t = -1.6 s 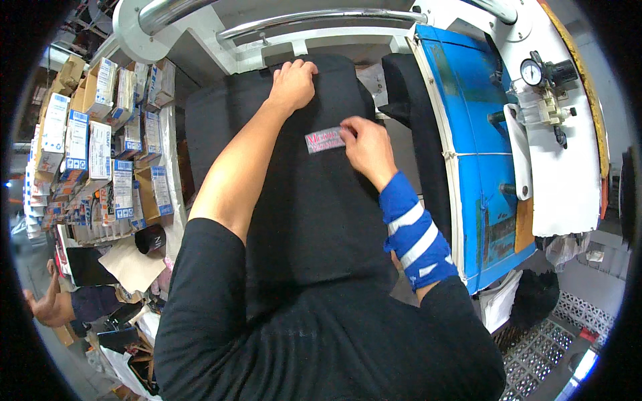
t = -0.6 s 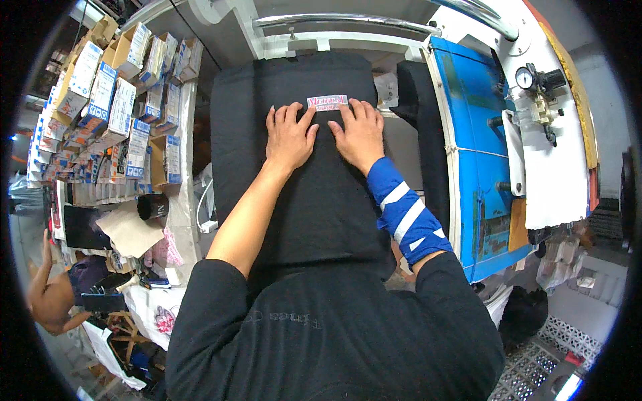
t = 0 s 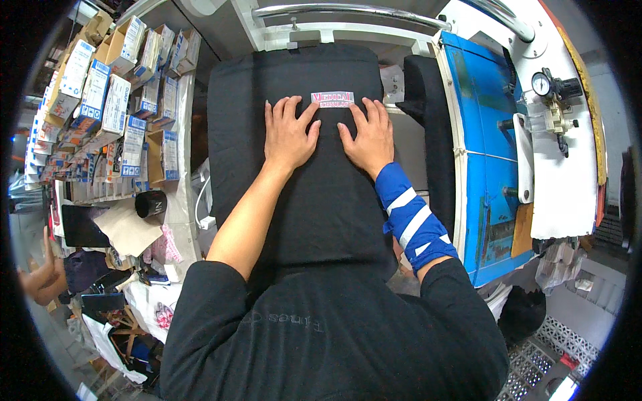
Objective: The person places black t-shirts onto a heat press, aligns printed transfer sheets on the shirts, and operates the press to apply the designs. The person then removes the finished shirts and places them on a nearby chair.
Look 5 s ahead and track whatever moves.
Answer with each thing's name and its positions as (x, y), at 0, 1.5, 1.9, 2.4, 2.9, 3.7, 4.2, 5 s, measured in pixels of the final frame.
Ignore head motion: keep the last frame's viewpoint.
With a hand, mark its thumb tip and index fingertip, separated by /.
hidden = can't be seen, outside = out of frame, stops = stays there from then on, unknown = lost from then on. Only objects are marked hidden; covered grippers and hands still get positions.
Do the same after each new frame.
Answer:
left hand: (316, 123)/(315, 102) (313, 123)/(313, 108) (312, 122)/(313, 107) (312, 122)/(312, 107) (312, 121)/(311, 106) (304, 116)/(304, 107) (310, 114)/(306, 104) (310, 113)/(309, 103)
right hand: (343, 126)/(354, 107) (343, 126)/(354, 108) (344, 126)/(353, 107) (343, 125)/(353, 107) (343, 124)/(352, 106) (375, 128)/(378, 122) (556, 254)/(555, 246) (545, 223)/(548, 216)

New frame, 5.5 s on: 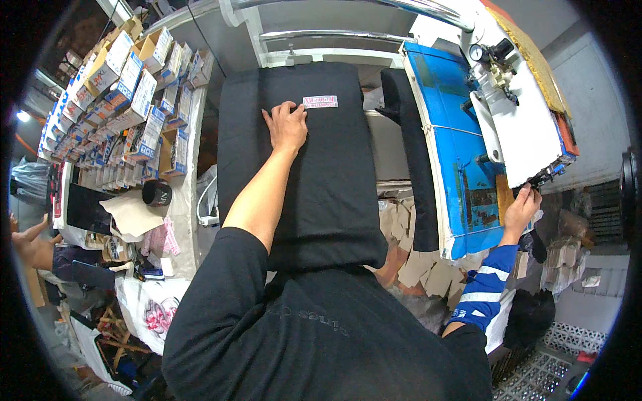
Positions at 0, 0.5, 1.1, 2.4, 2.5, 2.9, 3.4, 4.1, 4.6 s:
black Medical Technology printed t-shirt: (416, 155) (416, 155) (416, 155) (416, 155) (416, 155) (416, 155) (487, 170) (464, 295) (412, 336)
blue and white heat press head: (485, 135) (483, 135) (483, 134) (423, 153) (400, 149) (325, 159) stops
left hand: (304, 115)/(303, 108) (304, 114)/(300, 106) (303, 114)/(300, 105) (186, 206)/(188, 210) (189, 223)/(191, 223) (188, 233)/(189, 228) (419, 338)/(410, 325) (481, 373)/(480, 361) (359, 366)/(360, 363)
right hand: (525, 186)/(525, 185) (525, 185)/(524, 183) (524, 185)/(523, 185) (494, 177)/(523, 176) (470, 177)/(509, 174) (462, 197)/(487, 189) (483, 216)/(483, 218) (474, 319)/(460, 310) (468, 339)/(464, 342)

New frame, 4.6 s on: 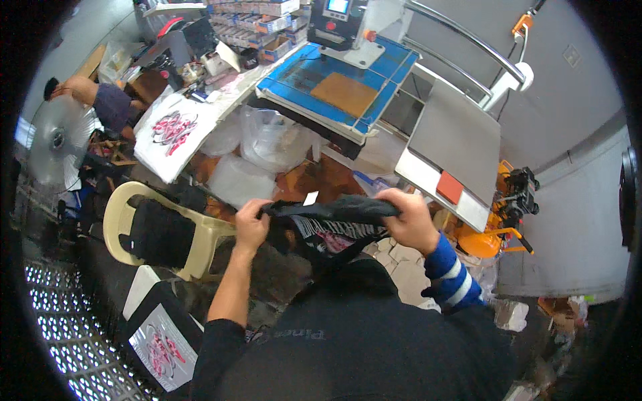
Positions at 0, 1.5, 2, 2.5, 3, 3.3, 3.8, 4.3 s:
black Medical Technology printed t-shirt: (331, 231) (406, 231) (448, 206) (474, 169) (483, 130) (461, 152) (465, 161) (453, 164)
left hand: (267, 211)/(270, 203) (302, 219)/(306, 206) (349, 179)/(350, 171) (389, 133)/(389, 129) (431, 61)/(428, 59) (422, 79)/(414, 77) (460, 115)/(465, 107) (428, 88)/(422, 88)
right hand: (384, 215)/(377, 200) (469, 250)/(469, 244) (481, 252)/(481, 246) (497, 231)/(497, 228) (523, 135)/(523, 132) (505, 142)/(501, 145) (479, 137)/(486, 131) (503, 157)/(501, 159)

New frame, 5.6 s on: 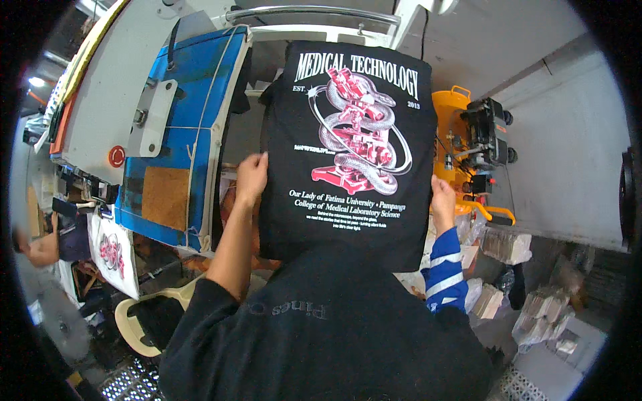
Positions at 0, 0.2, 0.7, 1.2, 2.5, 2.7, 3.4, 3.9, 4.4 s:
black Medical Technology printed t-shirt: (349, 150) (342, 148) (344, 150) (338, 153) (341, 167) (348, 160) (368, 136) (357, 111) (357, 111)
left hand: (266, 155)/(263, 156) (257, 173)/(263, 177) (261, 166)/(261, 167) (267, 125)/(270, 117) (293, 110)/(285, 94) (278, 139)/(272, 125) (300, 254)/(305, 234) (114, 215)/(105, 204) (136, 169)/(117, 148)
right hand: (432, 175)/(427, 182) (431, 186)/(424, 191) (429, 172)/(422, 176) (425, 139)/(418, 144) (404, 131)/(423, 115) (410, 152)/(431, 138) (350, 244)/(368, 221) (345, 239)/(363, 216) (349, 288)/(355, 279)

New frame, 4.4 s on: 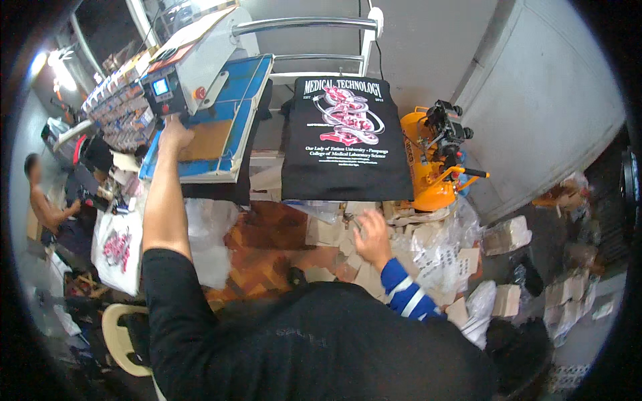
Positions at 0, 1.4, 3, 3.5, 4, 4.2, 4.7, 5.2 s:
plain black t-shirt: (236, 188) (236, 188) (232, 167) (305, 184) (249, 213) (233, 230) (222, 217) (232, 161)
blue and white heat press head: (201, 100) (336, 86) (354, 101) stops
left hand: (189, 126)/(176, 112) (222, 303)/(224, 306) (172, 97)/(175, 90) (225, 146)/(233, 139) (132, 191)/(127, 180) (131, 202)/(132, 195) (115, 171)/(116, 165) (166, 100)/(169, 99)
right hand: (357, 232)/(361, 219) (389, 72)/(414, 71) (236, 98)/(231, 105) (126, 92)/(141, 75) (237, 187)/(241, 181) (247, 187)/(245, 182) (240, 153)/(235, 149) (257, 77)/(263, 76)

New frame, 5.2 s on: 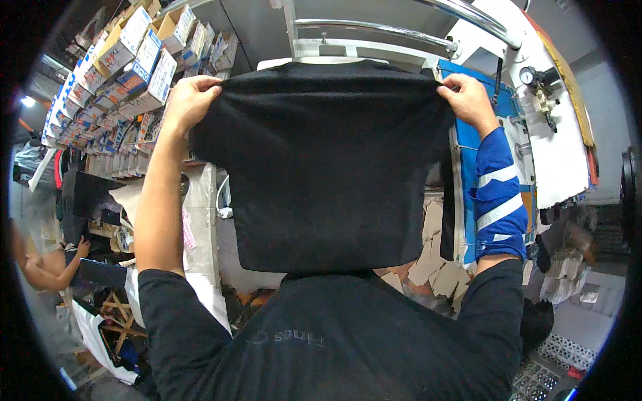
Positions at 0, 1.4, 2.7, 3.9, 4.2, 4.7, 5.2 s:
plain black t-shirt: (326, 165) (328, 162) (327, 179) (330, 181) (331, 168) (323, 166) (332, 161)
left hand: (218, 89)/(221, 84) (283, 80)/(273, 69) (236, 216)/(242, 213) (231, 220)/(243, 216) (247, 223)/(254, 226) (315, 82)/(314, 71) (247, 77)/(254, 79)
right hand: (441, 90)/(443, 86) (359, 78)/(375, 65) (426, 214)/(419, 215) (422, 216)/(412, 214) (413, 218)/(403, 220) (321, 86)/(326, 72) (412, 94)/(405, 99)

